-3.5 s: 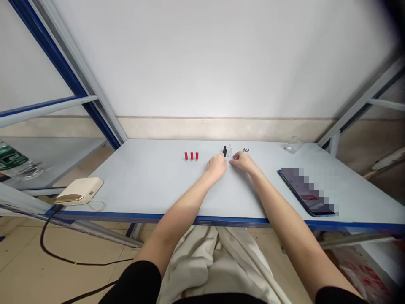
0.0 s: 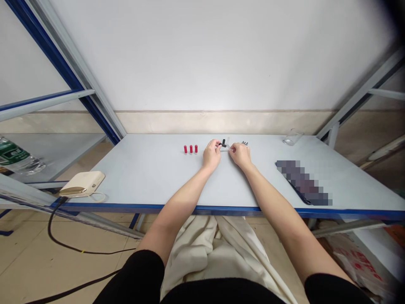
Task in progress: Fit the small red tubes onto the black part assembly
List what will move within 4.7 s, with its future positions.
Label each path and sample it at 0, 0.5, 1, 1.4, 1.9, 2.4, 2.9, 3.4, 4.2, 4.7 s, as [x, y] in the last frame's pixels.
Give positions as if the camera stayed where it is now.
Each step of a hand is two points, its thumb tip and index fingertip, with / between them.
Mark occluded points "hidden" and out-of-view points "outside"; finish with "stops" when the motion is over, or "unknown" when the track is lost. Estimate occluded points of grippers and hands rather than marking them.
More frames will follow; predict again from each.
small black tube: [223, 145] [224, 145] [222, 143] [219, 144] [218, 143] [225, 149] [225, 151] [209, 146] [205, 146] [202, 146]
left hand: [219, 147]/[222, 144] [219, 146]/[221, 143] [222, 145]/[223, 143] [223, 148]/[220, 141] [223, 146]/[218, 140] [224, 147]/[226, 145] [223, 148]/[225, 147] [195, 131]/[197, 134] [211, 148]/[213, 151] [216, 154]/[218, 158]
right hand: [232, 151]/[231, 151] [232, 151]/[230, 151] [232, 151]/[230, 151] [229, 152]/[229, 153] [225, 155]/[225, 155] [226, 152]/[227, 154] [225, 154]/[226, 154] [210, 154]/[212, 153] [222, 149]/[223, 150] [222, 148]/[226, 146]

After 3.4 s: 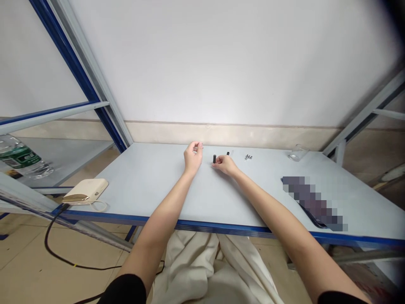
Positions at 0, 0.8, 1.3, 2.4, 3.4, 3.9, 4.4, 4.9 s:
small black tube: [228, 154] [228, 154] [228, 155] hidden [225, 160] [225, 161] [225, 163] [221, 159]
left hand: [201, 144]/[203, 146] [216, 161]/[218, 163] [221, 167]/[222, 171] [224, 167]/[225, 165] [222, 161]/[222, 158] [223, 160]/[221, 161] [223, 164]/[222, 163] [211, 152]/[211, 155]
right hand: [214, 166]/[217, 166] [227, 162]/[228, 163] [227, 160]/[230, 158] [225, 169]/[226, 172] [231, 164]/[228, 162] [229, 163]/[227, 161] [227, 166]/[225, 163] [220, 164]/[221, 165]

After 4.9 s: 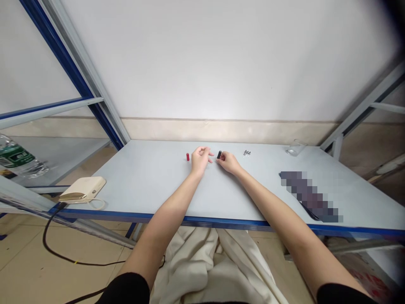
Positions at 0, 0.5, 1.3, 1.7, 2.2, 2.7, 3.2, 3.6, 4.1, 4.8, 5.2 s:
left hand: [209, 148]/[209, 151] [210, 151]/[211, 154] [223, 165]/[223, 168] [223, 165]/[224, 168] [223, 165]/[223, 168] [212, 158]/[212, 151] [214, 163]/[213, 148] [213, 156]/[216, 154] [215, 155]/[217, 153] [214, 154]/[215, 152] [212, 150]/[212, 154]
right hand: [218, 160]/[219, 161] [213, 162]/[215, 161] [227, 160]/[225, 162] [227, 160]/[225, 162] [227, 160]/[225, 162] [227, 161]/[225, 163] [225, 161]/[224, 163] [225, 159]/[224, 163] [223, 152]/[225, 161] [224, 154]/[226, 158] [222, 155]/[224, 157]

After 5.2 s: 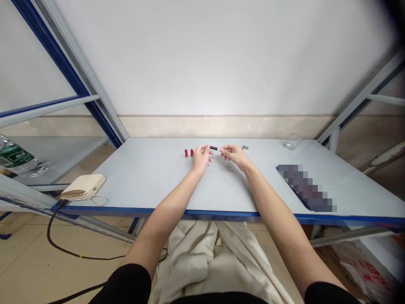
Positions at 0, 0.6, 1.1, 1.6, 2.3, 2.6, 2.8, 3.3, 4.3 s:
small black tube: [203, 151] [203, 151] [203, 151] [203, 151] [203, 151] [203, 151] [203, 151] [203, 151] [215, 151]
small black tube: [214, 148] [216, 152] [216, 154] [221, 145] stops
left hand: [209, 145]/[210, 150] [215, 146]/[213, 151] [214, 150]/[214, 154] [219, 160]/[219, 163] [220, 160]/[220, 163] [220, 160]/[220, 163] [220, 161]/[221, 164] [214, 161]/[210, 147] [211, 150]/[214, 148]
right hand: [220, 150]/[222, 152] [218, 151]/[219, 155] [216, 159]/[218, 160] [222, 148]/[223, 149] [222, 150]/[223, 150] [222, 150]/[223, 150] [225, 151]/[224, 150] [227, 153]/[227, 150] [221, 148]/[220, 157]

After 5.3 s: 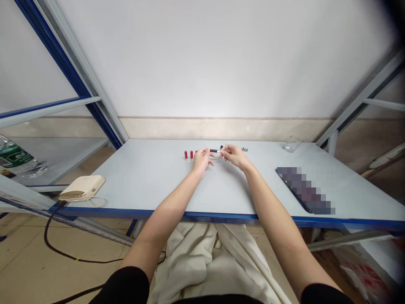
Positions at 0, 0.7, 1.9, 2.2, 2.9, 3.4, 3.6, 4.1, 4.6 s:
small red tube: [196, 152] [196, 152] [196, 152] [199, 152] [207, 150] [213, 150] [214, 149] [211, 150] [210, 148]
small clear vial: [219, 151] [219, 159] [226, 155] hidden hidden hidden hidden hidden hidden
left hand: [210, 149]/[212, 152] [214, 150]/[211, 151] [221, 157]/[220, 154] [203, 151]/[202, 148] [198, 154]/[198, 155] [211, 147]/[214, 149] [211, 147]/[215, 148] [208, 144]/[210, 150] [215, 150]/[213, 151]
right hand: [219, 152]/[222, 153] [223, 160]/[222, 159] [225, 157]/[227, 157] [224, 157]/[225, 161] [220, 157]/[221, 162] [219, 149]/[219, 158] [218, 147]/[218, 157] [214, 152]/[216, 154] [218, 158]/[219, 158]

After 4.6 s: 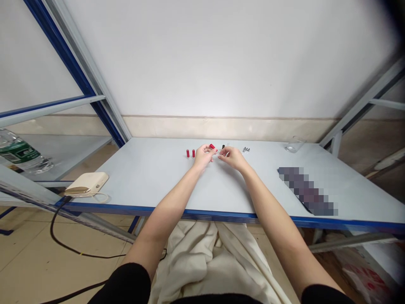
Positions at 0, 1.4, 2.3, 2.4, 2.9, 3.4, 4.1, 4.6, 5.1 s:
small red tube: [212, 147] [223, 154] stops
small red tube: [194, 153] [194, 153] [203, 152] [204, 152] [210, 151] [212, 149] [208, 149] [209, 153] [222, 156]
small clear vial: [218, 155] [228, 156] hidden hidden hidden hidden hidden hidden hidden
small clear vial: hidden hidden hidden hidden hidden [217, 151] [216, 153] [226, 161] [229, 157]
left hand: [217, 149]/[215, 150] [224, 158]/[221, 155] [198, 159]/[193, 143] [198, 159]/[193, 145] [208, 149]/[211, 151] [209, 149]/[214, 150] [213, 151]/[212, 150] [213, 156]/[213, 155] [224, 159]/[223, 159]
right hand: [220, 157]/[221, 157] [228, 158]/[229, 159] [224, 157]/[228, 163] [222, 157]/[226, 163] [217, 150]/[220, 159] [217, 149]/[219, 157] [217, 154]/[217, 155] [233, 163]/[231, 161] [231, 161]/[231, 161]

